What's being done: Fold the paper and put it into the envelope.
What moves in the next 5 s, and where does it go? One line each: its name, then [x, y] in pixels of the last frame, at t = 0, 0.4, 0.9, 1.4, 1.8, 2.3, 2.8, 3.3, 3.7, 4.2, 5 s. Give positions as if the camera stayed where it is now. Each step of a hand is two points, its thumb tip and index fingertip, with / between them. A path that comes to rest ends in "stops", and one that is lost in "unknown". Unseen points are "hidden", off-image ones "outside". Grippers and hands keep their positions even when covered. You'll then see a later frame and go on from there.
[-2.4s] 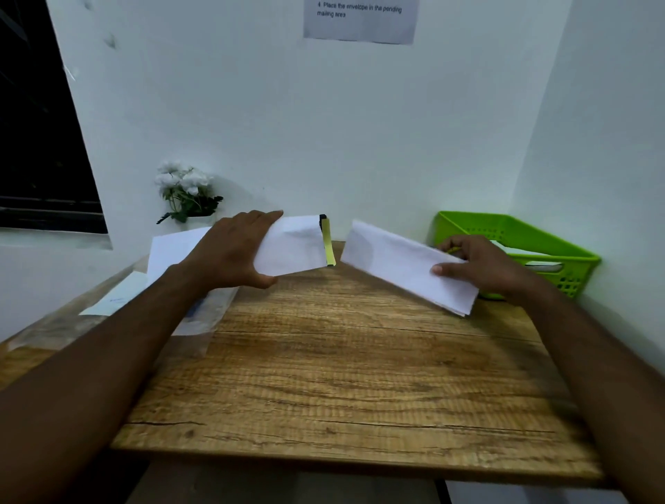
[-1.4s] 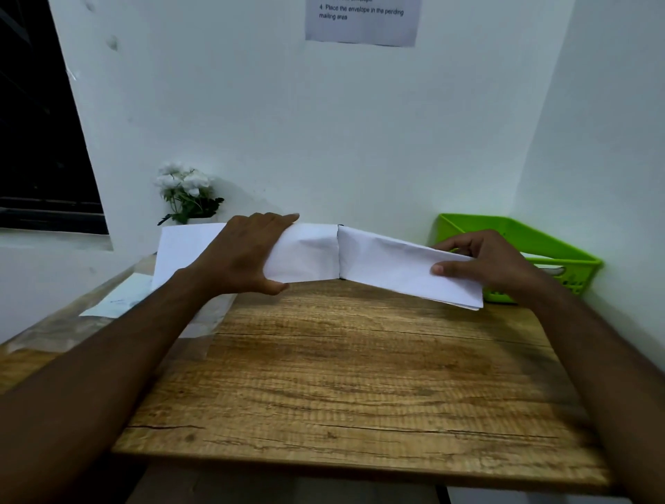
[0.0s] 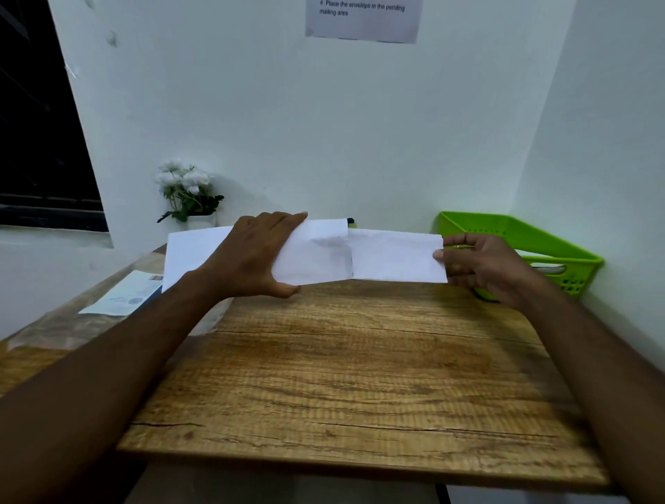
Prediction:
white envelope: [265, 257] [270, 263] [285, 267] [287, 270] [293, 265] [326, 296] [329, 319] [343, 351] [364, 355] [389, 316] [397, 296]
left hand: [302, 289]/[302, 215] [314, 300]/[316, 219] [328, 304]/[333, 221] [332, 306]/[335, 223] [343, 290]/[334, 219] [368, 240]/[371, 211] [370, 256]/[375, 225] [370, 253]/[367, 250] [357, 256]/[363, 251] [327, 240]/[334, 230] [309, 258]/[315, 241]
right hand: [434, 256]/[438, 246] [408, 264]/[409, 255] [381, 265]/[383, 255] [380, 263]/[381, 257] [378, 267]/[378, 253] [416, 243]/[414, 232] [400, 251]/[393, 246] [378, 262]/[369, 257] [385, 259]/[383, 250] [387, 289]/[380, 298] [426, 302]/[405, 285]

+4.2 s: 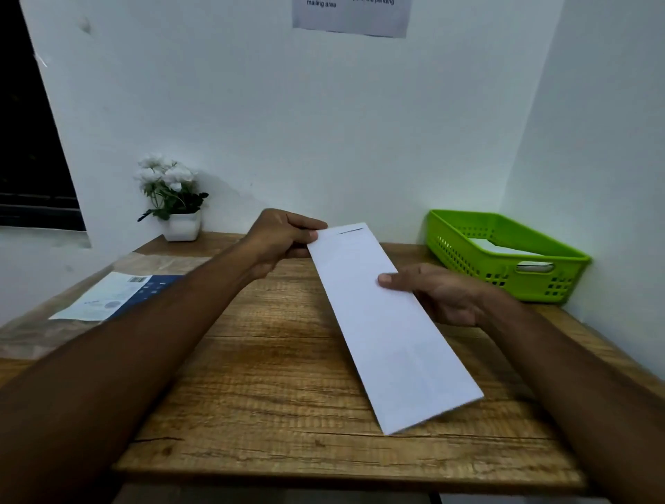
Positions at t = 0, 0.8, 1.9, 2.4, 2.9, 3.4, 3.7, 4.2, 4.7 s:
white envelope: [380, 317] [388, 296] [356, 278] [348, 304] [347, 310] stops
left hand: [316, 238]/[323, 229] [297, 257]/[303, 239] [298, 276]/[302, 282] [270, 286]/[288, 284] [306, 307]/[314, 294] [317, 308]/[325, 293] [316, 309]/[323, 292] [309, 306]/[316, 293] [266, 258]/[266, 244]
right hand: [377, 289]/[371, 299] [418, 302]/[396, 285] [422, 286]/[415, 273] [370, 330]/[341, 300] [363, 326]/[347, 304] [363, 320]/[342, 299] [370, 322]/[348, 299] [413, 308]/[382, 298] [386, 291]/[368, 283]

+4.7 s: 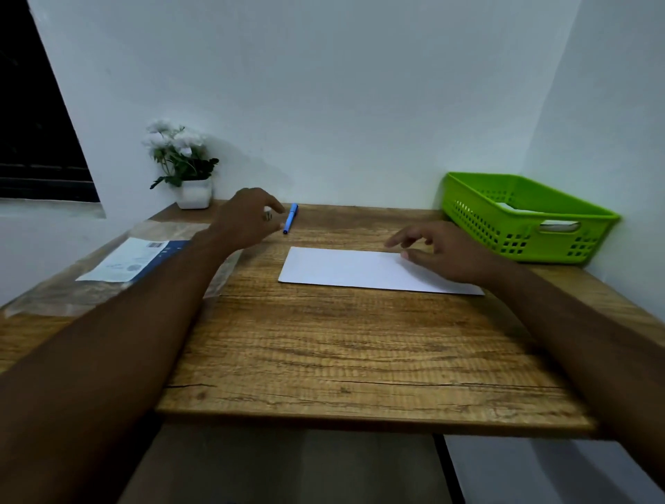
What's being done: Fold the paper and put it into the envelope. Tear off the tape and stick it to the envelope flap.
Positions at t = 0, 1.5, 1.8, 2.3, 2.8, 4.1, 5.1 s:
small roll of patterned tape: [269, 214] [340, 217] [345, 215] stops
left hand: [281, 222]/[280, 209] [331, 237]/[337, 224] [338, 230]/[338, 223] [344, 230]/[341, 225] [344, 231]/[337, 223] [338, 230]/[340, 217] [337, 231]/[337, 222]
right hand: [403, 252]/[385, 244] [339, 234]/[341, 203] [340, 236]/[345, 206] [347, 227]/[350, 204] [348, 221]/[347, 195] [357, 218]/[357, 208] [355, 217]/[355, 209]

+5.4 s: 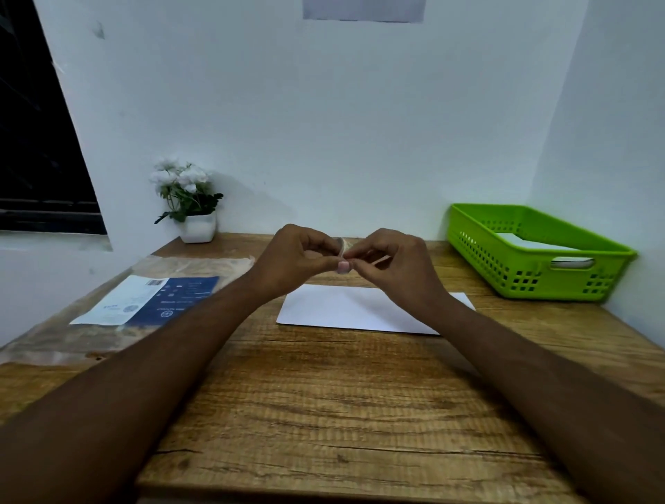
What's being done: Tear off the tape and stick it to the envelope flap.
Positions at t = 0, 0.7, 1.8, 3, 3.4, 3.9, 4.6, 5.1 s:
right hand: [348, 262]/[348, 250] [347, 264]/[351, 236] [355, 260]/[353, 249] [358, 253]/[359, 248] [357, 252]/[355, 234] [354, 263]/[348, 235] [350, 259]/[354, 228] [349, 262]/[354, 246]

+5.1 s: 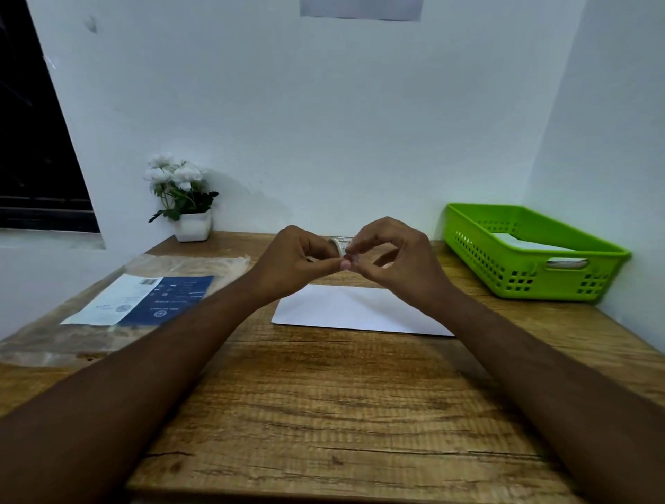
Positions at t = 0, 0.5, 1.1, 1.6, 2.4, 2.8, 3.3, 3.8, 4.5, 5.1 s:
small roll of patterned tape: [342, 247] [350, 255] [348, 259] [347, 260] [338, 257] [337, 259] [331, 262] [322, 259] [249, 247] [251, 246]
left hand: [349, 261]/[346, 264] [346, 269]/[354, 256] [341, 271]/[347, 261] [338, 270]/[345, 263] [336, 255]/[335, 258] [342, 257]/[344, 252] [331, 258]/[337, 250] [331, 259]/[324, 267] [252, 249]/[248, 242] [247, 241]/[243, 231]
right hand: [346, 261]/[350, 245] [364, 241]/[353, 234] [363, 250]/[361, 248] [360, 251]/[357, 246] [362, 239]/[359, 240] [348, 258]/[359, 249] [354, 248]/[365, 244] [358, 241]/[363, 227] [358, 255]/[358, 242] [362, 249]/[358, 249]

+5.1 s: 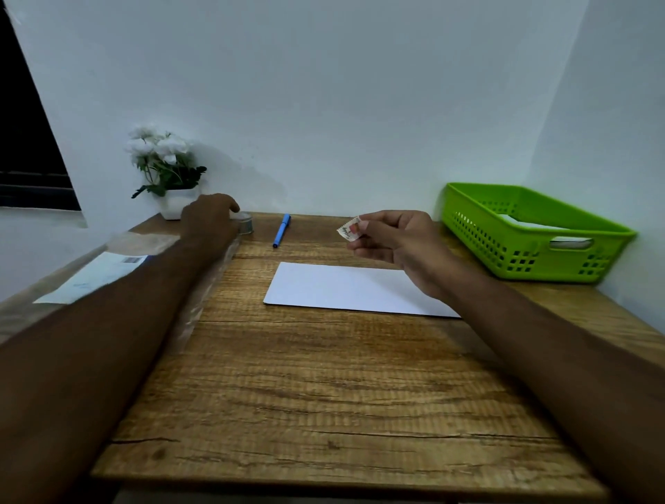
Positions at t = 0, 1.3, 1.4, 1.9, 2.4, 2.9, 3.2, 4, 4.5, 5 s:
white envelope: [362, 290] [362, 290] [380, 293] [360, 296] [325, 277] [318, 273] [319, 274] [322, 268] [324, 270] [306, 263]
piece of patterned tape: [351, 230] [393, 219] [394, 220] [393, 228] [406, 234] [405, 239] [406, 229] [369, 226] [368, 228] [392, 224]
left hand: [237, 219]/[234, 209] [399, 257]/[378, 241] [409, 272]/[381, 263] [387, 286]/[382, 272] [347, 260]/[357, 248] [334, 260]/[351, 248] [339, 258]/[356, 243] [375, 228]/[364, 233] [365, 230]/[363, 233] [367, 231]/[352, 229]
right hand: [360, 226]/[355, 226] [400, 210]/[398, 215] [400, 211]/[398, 215] [398, 226]/[397, 222] [410, 229]/[404, 226] [408, 241]/[399, 225] [407, 234]/[410, 221] [373, 213]/[378, 215] [368, 219]/[375, 217] [394, 218]/[393, 224]

